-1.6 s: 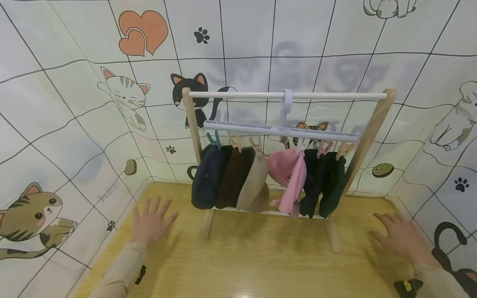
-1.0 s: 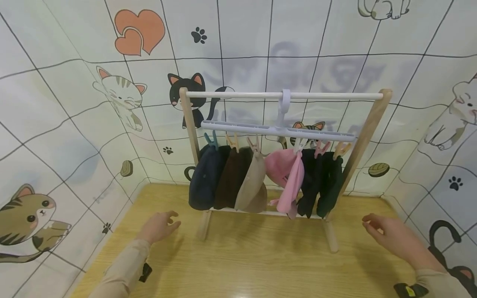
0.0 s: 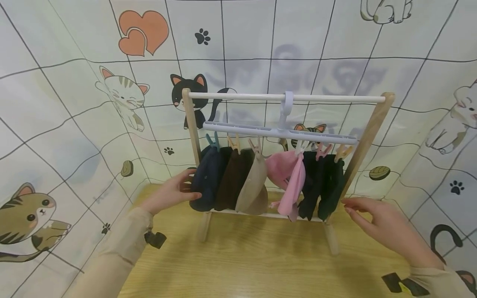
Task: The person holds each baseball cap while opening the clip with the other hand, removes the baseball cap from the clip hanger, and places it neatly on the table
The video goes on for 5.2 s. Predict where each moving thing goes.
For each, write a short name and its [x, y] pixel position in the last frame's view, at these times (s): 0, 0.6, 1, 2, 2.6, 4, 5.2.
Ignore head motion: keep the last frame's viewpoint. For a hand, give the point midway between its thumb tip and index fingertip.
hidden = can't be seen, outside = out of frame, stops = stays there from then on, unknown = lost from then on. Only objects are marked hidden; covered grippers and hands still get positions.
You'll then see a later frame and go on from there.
navy baseball cap: [209, 179] [209, 182] [215, 189] [223, 205] [220, 208] [212, 210] [230, 235]
left hand: [204, 183] [208, 182] [217, 190] [229, 205] [224, 210] [219, 211] [218, 217]
right hand: [346, 207] [326, 205] [301, 195] [232, 166] [229, 166] [217, 161] [220, 156]

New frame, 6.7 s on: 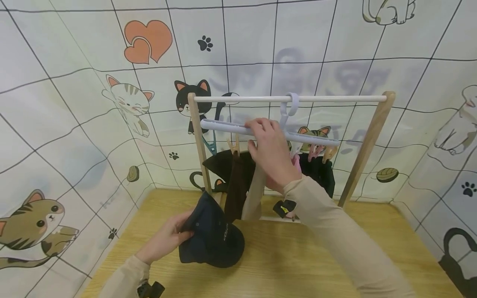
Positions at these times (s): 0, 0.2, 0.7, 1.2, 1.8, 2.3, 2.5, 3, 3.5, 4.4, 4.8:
navy baseball cap: [211, 235] [210, 236] [211, 237] [213, 241] [213, 249] stops
left hand: [203, 223] [202, 225] [204, 227] [205, 233] [193, 237] [191, 233] [188, 230] [184, 219] [207, 205] [241, 176] [241, 175]

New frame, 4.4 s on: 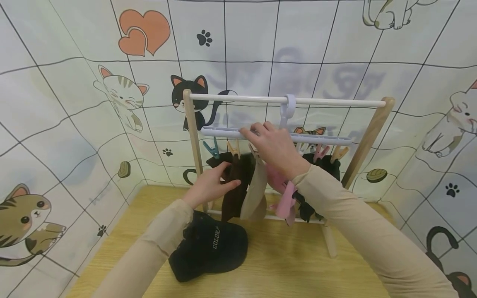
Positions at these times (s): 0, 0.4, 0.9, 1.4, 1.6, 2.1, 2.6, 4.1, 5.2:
brown baseball cap: [236, 182] [236, 181] [237, 184] [237, 182] [236, 180] [238, 182] [239, 184] [236, 184] [233, 211]
lavender clip hanger: [281, 137] [281, 136] [283, 135] [281, 135] [278, 134] [277, 132] [277, 133] [272, 132] [269, 131]
left hand: [238, 174] [238, 173] [238, 179] [239, 181] [238, 179] [242, 183] [241, 184] [240, 186] [235, 205]
right hand: [251, 136] [252, 137] [253, 138] [250, 136] [244, 141] [242, 146] [238, 146] [232, 147] [229, 140]

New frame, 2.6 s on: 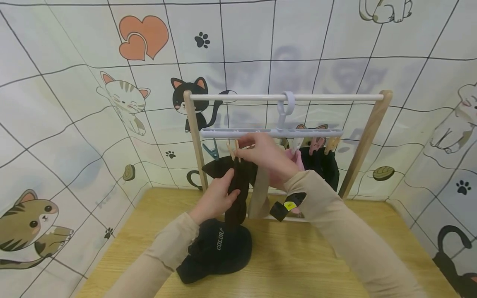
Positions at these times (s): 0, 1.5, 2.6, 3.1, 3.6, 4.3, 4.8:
brown baseball cap: [238, 185] [233, 186] [231, 214] [230, 215] [225, 220] [224, 236] [227, 239]
lavender clip hanger: [277, 133] [272, 132] [269, 132] [270, 130] [268, 130] [268, 131] [270, 134]
left hand: [242, 185] [241, 187] [236, 207] [236, 207] [229, 211] [225, 214] [225, 218]
right hand: [238, 147] [232, 148] [229, 141] [237, 132] [275, 129] [301, 142] [308, 142]

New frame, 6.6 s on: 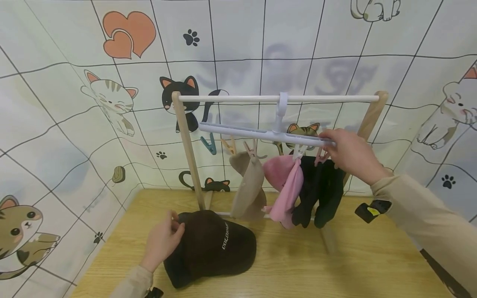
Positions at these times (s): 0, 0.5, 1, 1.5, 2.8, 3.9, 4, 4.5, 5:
beige baseball cap: [249, 183] [249, 183] [249, 183] [252, 185] [252, 192] [248, 189] [247, 189] [248, 192] [252, 201]
left hand: [185, 223] [204, 207] [232, 189] [251, 183] [257, 182] [255, 182] [256, 182] [257, 184] [261, 187]
right hand: [324, 143] [329, 141] [332, 142] [332, 143] [330, 145] [291, 150] [281, 150] [259, 149] [257, 147]

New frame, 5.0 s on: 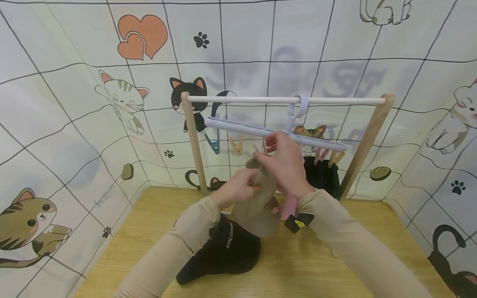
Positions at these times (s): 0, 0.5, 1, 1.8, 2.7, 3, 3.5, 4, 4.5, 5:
beige baseball cap: [258, 201] [258, 201] [255, 200] [256, 206] [239, 229] [235, 234] [232, 238] [230, 242] [229, 244] [229, 246]
left hand: [266, 187] [265, 188] [265, 184] [263, 193] [240, 214] [234, 220] [226, 227] [219, 235] [216, 239] [212, 251]
right hand: [263, 148] [265, 146] [266, 142] [265, 138] [260, 141] [259, 141] [260, 142] [264, 142] [301, 144] [325, 148]

